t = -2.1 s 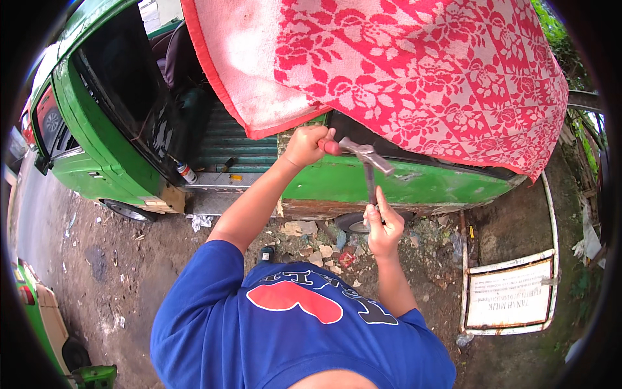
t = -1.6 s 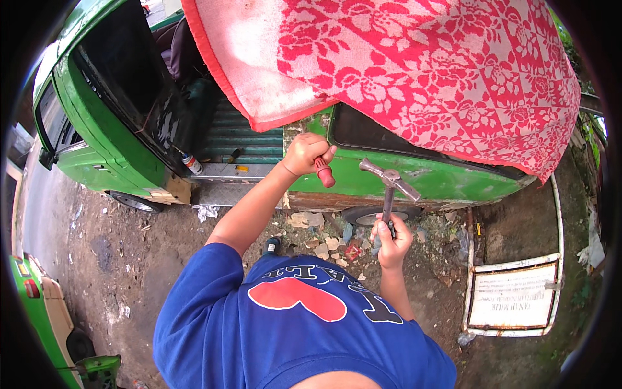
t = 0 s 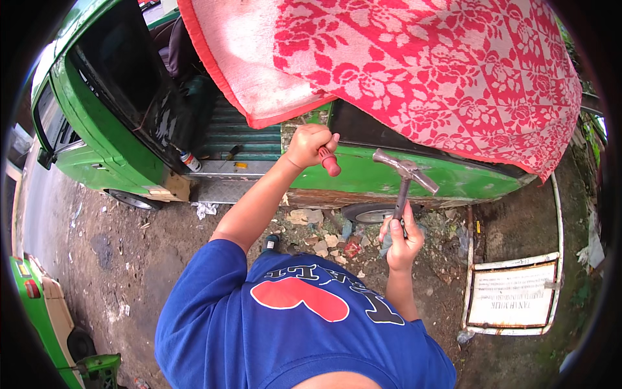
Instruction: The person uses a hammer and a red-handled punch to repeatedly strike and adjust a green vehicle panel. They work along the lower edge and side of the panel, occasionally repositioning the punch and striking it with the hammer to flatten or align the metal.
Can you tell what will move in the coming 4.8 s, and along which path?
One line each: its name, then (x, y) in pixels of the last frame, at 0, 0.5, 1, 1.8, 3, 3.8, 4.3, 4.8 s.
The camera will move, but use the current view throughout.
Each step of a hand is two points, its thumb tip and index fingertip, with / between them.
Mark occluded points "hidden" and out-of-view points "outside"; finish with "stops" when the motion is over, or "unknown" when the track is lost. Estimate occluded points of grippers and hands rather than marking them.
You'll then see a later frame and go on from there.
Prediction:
steel hammer: (402, 195) (394, 197) (411, 199) (397, 197) (398, 197) (384, 193) (375, 213) (388, 214)
right hand: (393, 223)/(405, 198) (388, 223)/(399, 199) (394, 221)/(408, 199) (388, 221)/(399, 197) (390, 222)/(399, 200) (374, 220)/(389, 196) (362, 236)/(363, 229) (376, 236)/(376, 229)

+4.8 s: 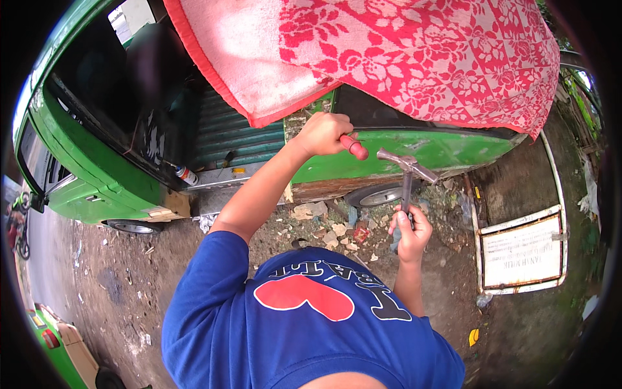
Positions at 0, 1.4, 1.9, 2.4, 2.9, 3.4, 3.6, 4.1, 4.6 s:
red-handled punch: (346, 141) (362, 119) (360, 128) (357, 133) (354, 138) (351, 140) (346, 137) stops
steel hammer: (406, 190) (422, 164) (411, 159) (413, 158) (416, 159) (418, 160) (420, 160) (420, 160) (412, 165)
left hand: (355, 138)/(339, 137) (357, 120)/(356, 117) (353, 126)/(353, 124) (351, 131)/(352, 125) (356, 133)/(351, 130) (354, 135)/(349, 131) (350, 132)/(343, 130) (354, 139)/(347, 139) (345, 138)/(345, 134)
right hand: (399, 213)/(398, 206) (411, 177)/(413, 161) (408, 176)/(409, 158) (411, 175)/(411, 158) (414, 178)/(415, 160) (416, 179)/(417, 161) (418, 179)/(418, 161) (419, 180)/(419, 161) (411, 186)/(411, 166)

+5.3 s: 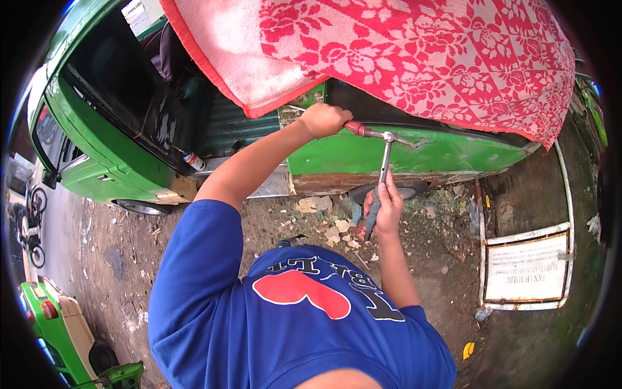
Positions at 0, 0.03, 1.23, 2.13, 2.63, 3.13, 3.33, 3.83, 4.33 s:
red-handled punch: (350, 125) (351, 126) (350, 127) (344, 141) (334, 130) (331, 136) (327, 144) (329, 137) (315, 144)
steel hammer: (385, 165) (388, 166) (387, 170) (394, 169) (399, 164) (396, 157) stops
left hand: (342, 122)/(346, 117) (343, 123)/(347, 118) (342, 125)/(344, 123) (341, 137)/(345, 132) (331, 127)/(337, 120) (334, 133)/(333, 127) (336, 136)/(325, 136) (340, 128)/(324, 129) (329, 135)/(310, 134)
right hand: (388, 185)/(392, 168) (388, 187)/(393, 170) (384, 186)/(391, 171) (389, 185)/(395, 168) (395, 179)/(400, 163) (393, 173)/(397, 156) (393, 173)/(396, 157) (397, 174)/(400, 157) (397, 177)/(399, 159)

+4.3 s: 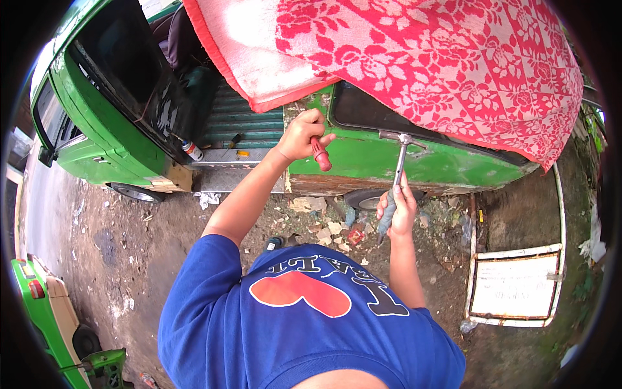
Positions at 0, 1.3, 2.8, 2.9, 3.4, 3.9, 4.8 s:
red-handled punch: (317, 147) (302, 143) (320, 152) (318, 150) (313, 144) (310, 143) (308, 142)
steel hammer: (399, 167) (384, 168) (395, 185) (396, 189) (388, 203) (385, 195) (373, 197)
left hand: (332, 139)/(313, 137) (315, 134)/(302, 134) (335, 154)/(317, 151) (333, 153)/(314, 151) (328, 134)/(312, 136) (322, 138)/(304, 135) (319, 143)/(303, 137)
right hand: (396, 187)/(400, 169) (378, 193)/(385, 170) (379, 211)/(383, 203) (381, 212)/(385, 209) (379, 221)/(382, 221) (375, 217)/(378, 215) (366, 219)/(371, 215)

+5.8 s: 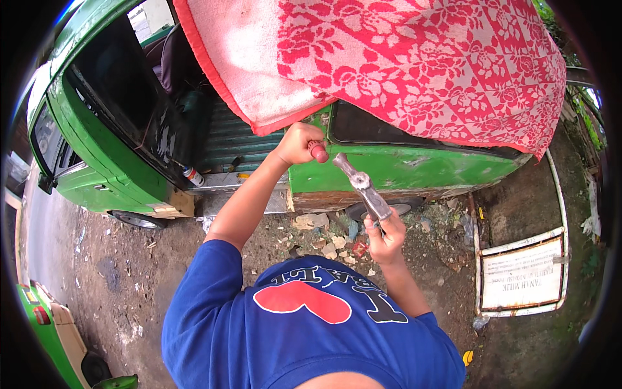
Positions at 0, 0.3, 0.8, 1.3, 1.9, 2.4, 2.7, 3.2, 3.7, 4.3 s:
red-handled punch: (316, 149) (315, 141) (329, 166) (327, 165) (317, 166) (309, 163) (311, 165) (310, 165) (309, 164) (317, 151)
steel hammer: (370, 202) (377, 190) (388, 196) (397, 198) (391, 191) (387, 195) (386, 196) (385, 194) (382, 193) (375, 213)
left hand: (323, 148)/(311, 145) (326, 143)/(311, 139) (332, 173)/(328, 165) (340, 172)/(329, 167) (334, 168)/(317, 163) (327, 162)/(313, 157) (329, 162)/(313, 158) (326, 158)/(311, 158) (325, 156)/(310, 157) (329, 143)/(315, 146)
right hand: (362, 217)/(369, 195) (374, 214)/(380, 193) (385, 222)/(386, 207) (394, 223)/(393, 209) (384, 220)/(387, 204) (382, 223)/(385, 207) (381, 223)/(384, 206) (380, 222)/(383, 205) (379, 219)/(381, 203) (368, 228)/(375, 208)

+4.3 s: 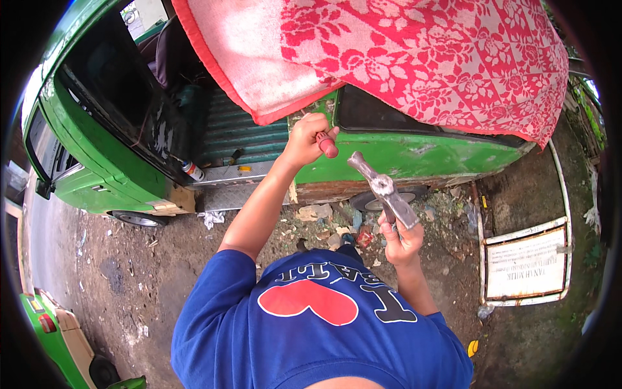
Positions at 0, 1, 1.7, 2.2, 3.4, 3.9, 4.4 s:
red-handled punch: (324, 140) (330, 147) (325, 145) (324, 144) (325, 142) (322, 139) (326, 122)
steel hammer: (387, 204) (400, 181) (397, 177) (395, 177) (389, 179) (393, 185) (367, 176)
right hand: (380, 220)/(388, 199) (391, 209)/(402, 185) (389, 205)/(398, 182) (386, 205)/(397, 181) (385, 209)/(394, 185) (387, 214)/(397, 190) (373, 206)/(378, 184)

